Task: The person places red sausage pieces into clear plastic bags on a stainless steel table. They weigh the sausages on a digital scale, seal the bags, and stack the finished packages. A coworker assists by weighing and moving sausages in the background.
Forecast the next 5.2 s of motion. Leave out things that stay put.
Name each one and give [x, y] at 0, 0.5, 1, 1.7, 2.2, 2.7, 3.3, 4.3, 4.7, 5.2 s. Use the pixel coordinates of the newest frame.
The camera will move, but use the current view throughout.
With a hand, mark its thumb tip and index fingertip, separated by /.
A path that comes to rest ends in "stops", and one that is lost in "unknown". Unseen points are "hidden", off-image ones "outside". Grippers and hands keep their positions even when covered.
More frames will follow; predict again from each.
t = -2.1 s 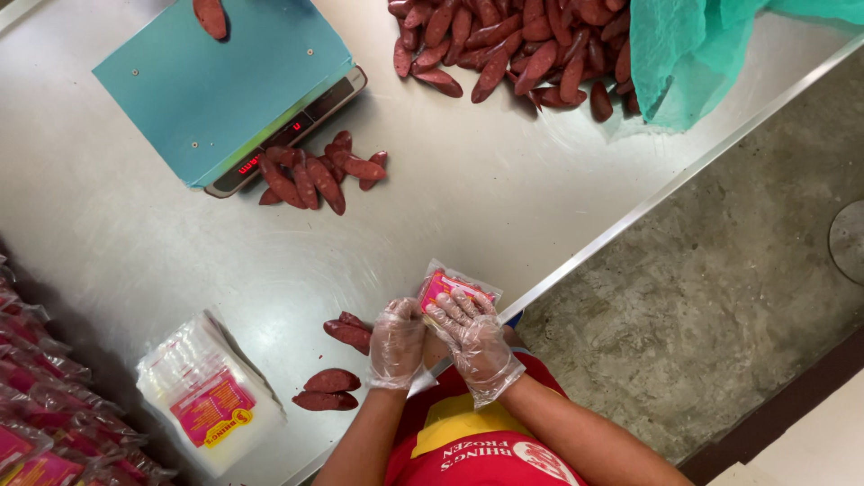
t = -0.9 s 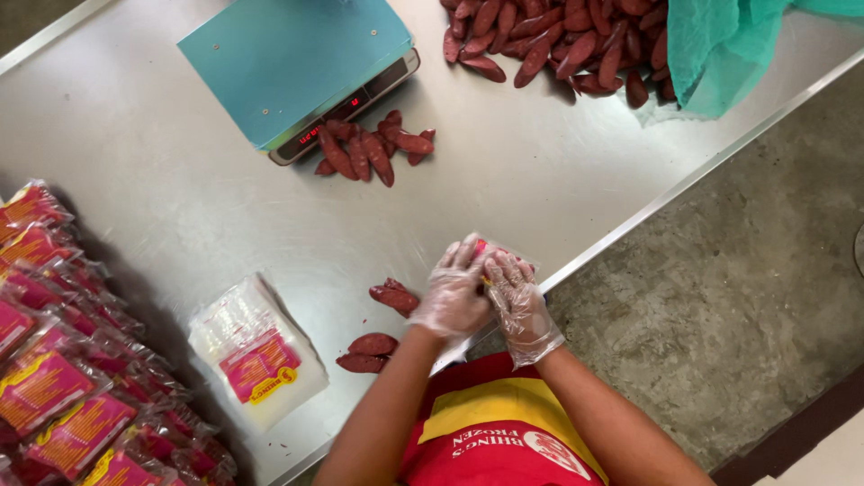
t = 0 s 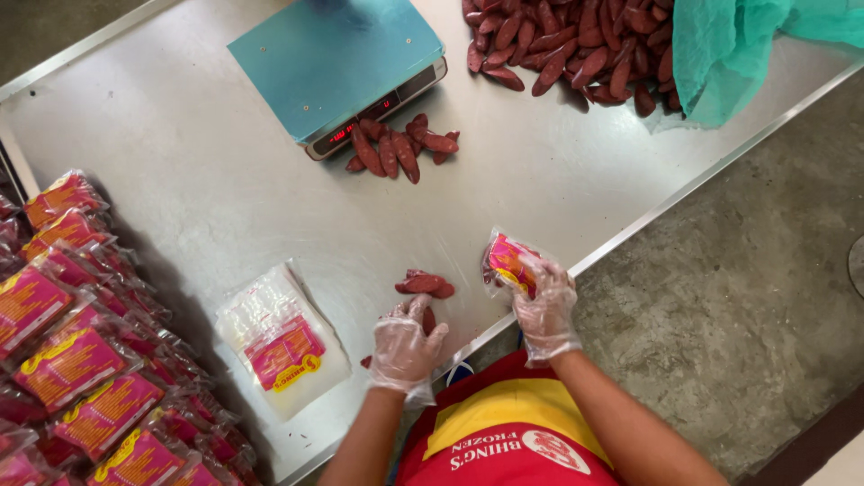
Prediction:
red sausage piece: [425, 321] [452, 325] hidden hidden hidden hidden hidden hidden hidden hidden
red sausage piece: [421, 285] [421, 285] [421, 285] [400, 284] [486, 310] hidden hidden hidden hidden hidden
red sausage piece: [437, 286] [437, 286] [437, 286] [437, 286] [437, 286] [424, 293] [481, 317] [488, 312] hidden hidden
left hand: [440, 330]/[424, 302] [450, 335]/[442, 316] [510, 301]/[516, 294] [404, 299]/[396, 294] [495, 313]/[503, 309] [420, 311]/[430, 278] [477, 327]/[481, 321] [481, 312]/[488, 309] [495, 304]/[491, 301] [439, 315]/[442, 311]
right hand: [515, 288]/[524, 258] [507, 312]/[507, 295] [511, 323]/[509, 310] [504, 301]/[503, 282] [503, 313]/[500, 293] [506, 319]/[503, 282] [503, 313]/[502, 292] stops

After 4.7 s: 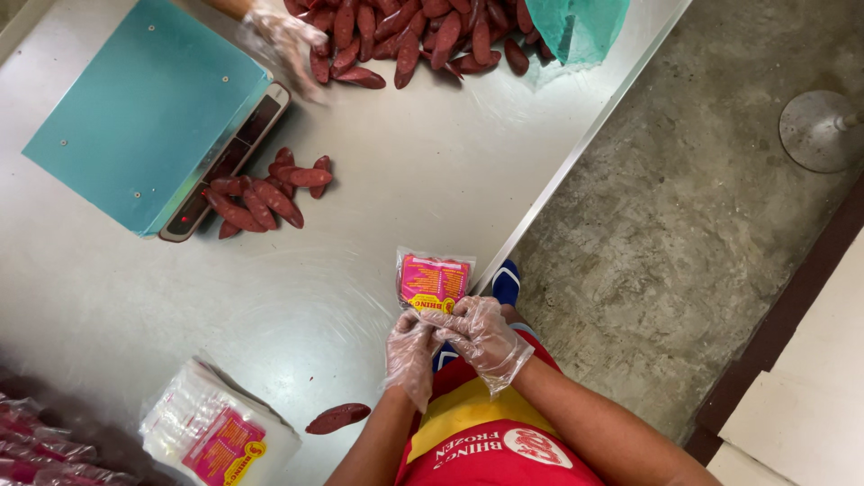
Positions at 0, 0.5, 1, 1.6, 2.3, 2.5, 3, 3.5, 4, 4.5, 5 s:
clear bag with pink label: [433, 282] [429, 285] [432, 280] [433, 273] [432, 275] [410, 297] [409, 308] [410, 304] [424, 304] [452, 285] [534, 295]
red sausage piece: [337, 418] [337, 418] [357, 412] [416, 330] hidden hidden hidden hidden hidden hidden hidden
left hand: [431, 315]/[427, 312] [373, 350]/[376, 341] [356, 419]/[356, 385] [423, 324]/[424, 304] [404, 303]/[399, 306] [424, 340]/[413, 330] [407, 338]/[368, 299] [404, 349]/[379, 318] [401, 319]/[404, 311] [432, 287]/[447, 288] [531, 310]/[509, 260]
right hand: [442, 338]/[429, 318] [442, 332]/[431, 314] [454, 325]/[425, 303] [421, 324]/[404, 305] [425, 324]/[406, 307] [430, 328]/[408, 312] [446, 339]/[439, 329] [451, 332]/[439, 324] [448, 283]/[436, 285] [458, 247]/[427, 261] [499, 259]/[480, 298]

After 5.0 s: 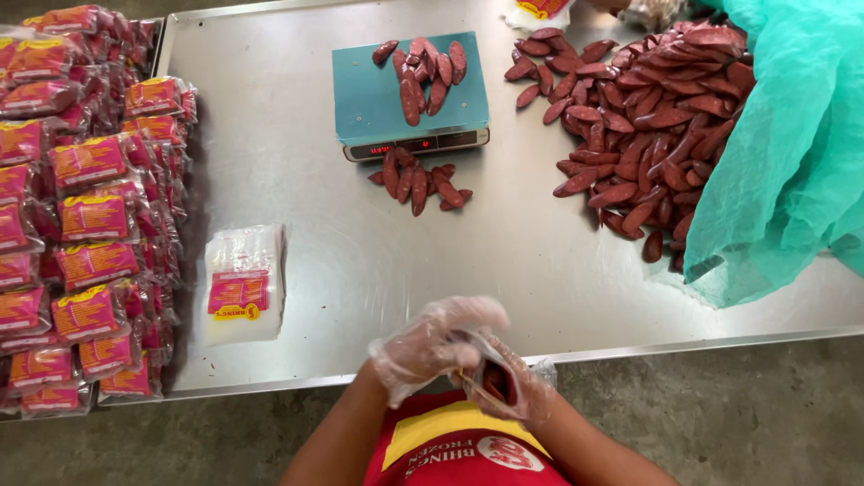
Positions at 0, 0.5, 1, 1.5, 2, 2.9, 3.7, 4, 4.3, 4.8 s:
clear bag with pink label: [491, 375] [460, 343] [440, 327] [439, 337] [449, 331] [159, 171] [139, 98] stops
left hand: [478, 360]/[496, 330] [432, 295]/[436, 317] [427, 338]/[432, 335] [415, 321]/[415, 320] [447, 341]/[441, 326] [177, 187]/[196, 172] [155, 125]/[154, 104] [278, 144]/[297, 140] [404, 197]/[409, 189] [413, 177]/[419, 182]
right hand: [494, 343]/[460, 354] [460, 336]/[463, 317] [453, 342]/[447, 333] [455, 319]/[453, 311] [449, 339]/[447, 307] [334, 292]/[343, 297] [337, 282]/[341, 285] [347, 277]/[353, 276] [436, 214]/[449, 196] [414, 180]/[424, 168]

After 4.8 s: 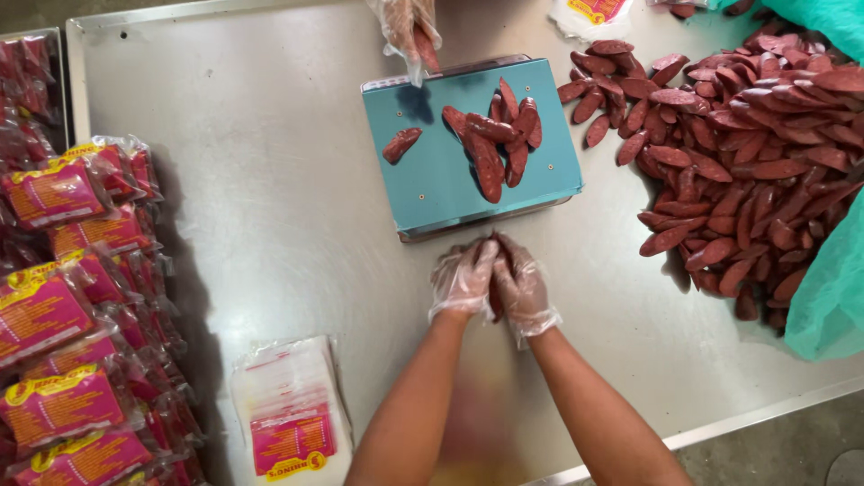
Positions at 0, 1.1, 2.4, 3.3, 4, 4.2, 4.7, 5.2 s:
clear bag with pink label: hidden [331, 444] [630, 432] [656, 368] [568, 382] [562, 381] [563, 363] [561, 373]
bunch of red sausage pieces: [491, 270] [460, 420] stops
red sausage piece: hidden hidden hidden hidden hidden hidden [434, 425] [492, 453]
left hand: [489, 251]/[483, 244] [336, 465]/[336, 455] [621, 452]/[630, 427] [648, 400]/[669, 399] [544, 410]/[556, 391] [503, 424]/[496, 404] [420, 436]/[429, 407] [487, 463]/[484, 454]
right hand: [498, 261]/[501, 237] outside/[365, 463] [585, 420]/[573, 407] [680, 393]/[691, 402] [559, 414]/[559, 397] [568, 381]/[566, 381] [558, 390]/[541, 385] [546, 395]/[539, 382]

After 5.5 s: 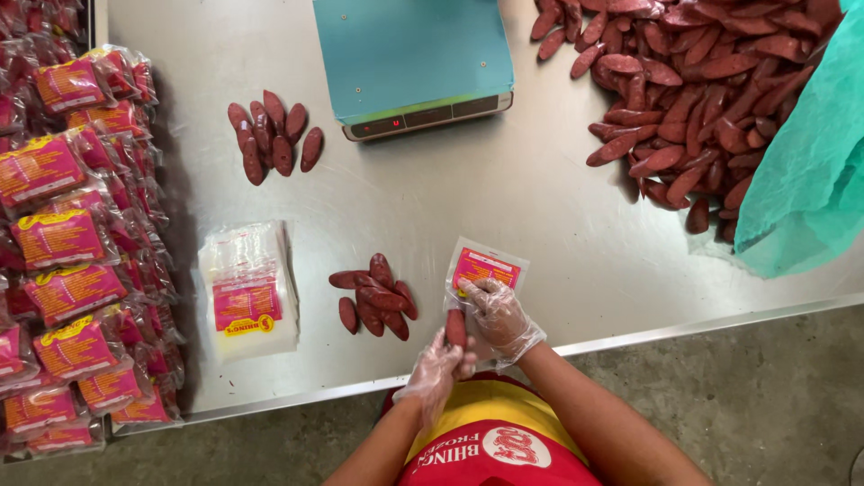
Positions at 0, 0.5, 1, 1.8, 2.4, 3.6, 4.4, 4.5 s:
red sausage piece: hidden hidden hidden [397, 300] [404, 304] [462, 321] hidden hidden
left hand: [458, 343]/[459, 327] [461, 300]/[452, 299] [447, 303]/[446, 286] [384, 311]/[379, 287] [400, 315]/[395, 300] [461, 332]/[469, 332] [441, 308]/[446, 302] [381, 286]/[381, 271]

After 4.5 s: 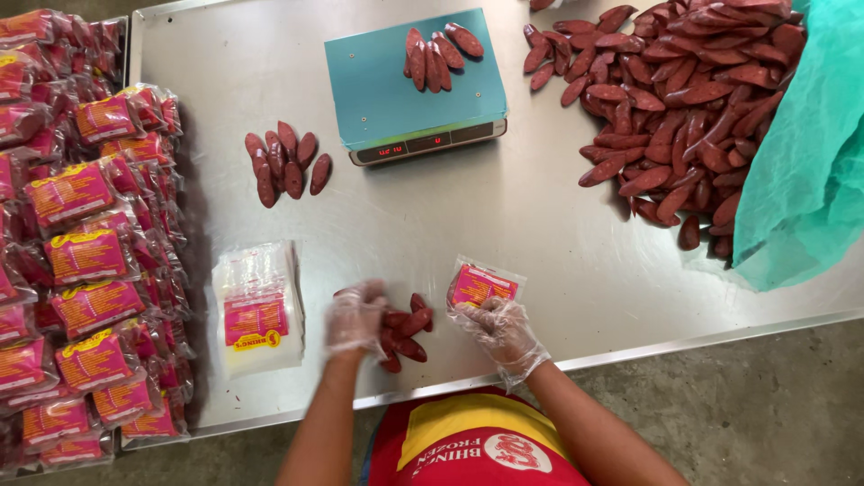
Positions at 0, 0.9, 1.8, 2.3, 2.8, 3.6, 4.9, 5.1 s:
clear bag with pink label: [483, 290] [482, 295] [496, 312] stops
red sausage piece: [354, 293] [471, 338] hidden hidden hidden hidden hidden hidden
red sausage piece: hidden hidden hidden hidden [396, 302] [420, 362] [489, 353] [485, 353]
left hand: [383, 301]/[383, 287] [463, 345]/[463, 342] [406, 356]/[414, 325] [396, 368]/[418, 314] [406, 307]/[407, 295] [432, 372]/[437, 369] [494, 368]/[487, 345] [487, 358]/[475, 360]
right hand: [471, 326]/[463, 310] [493, 343]/[487, 302] [524, 338]/[510, 321] [514, 315]/[505, 312] [487, 315]/[489, 295] [437, 392]/[439, 379] [513, 316]/[505, 315] [499, 287]/[485, 287]

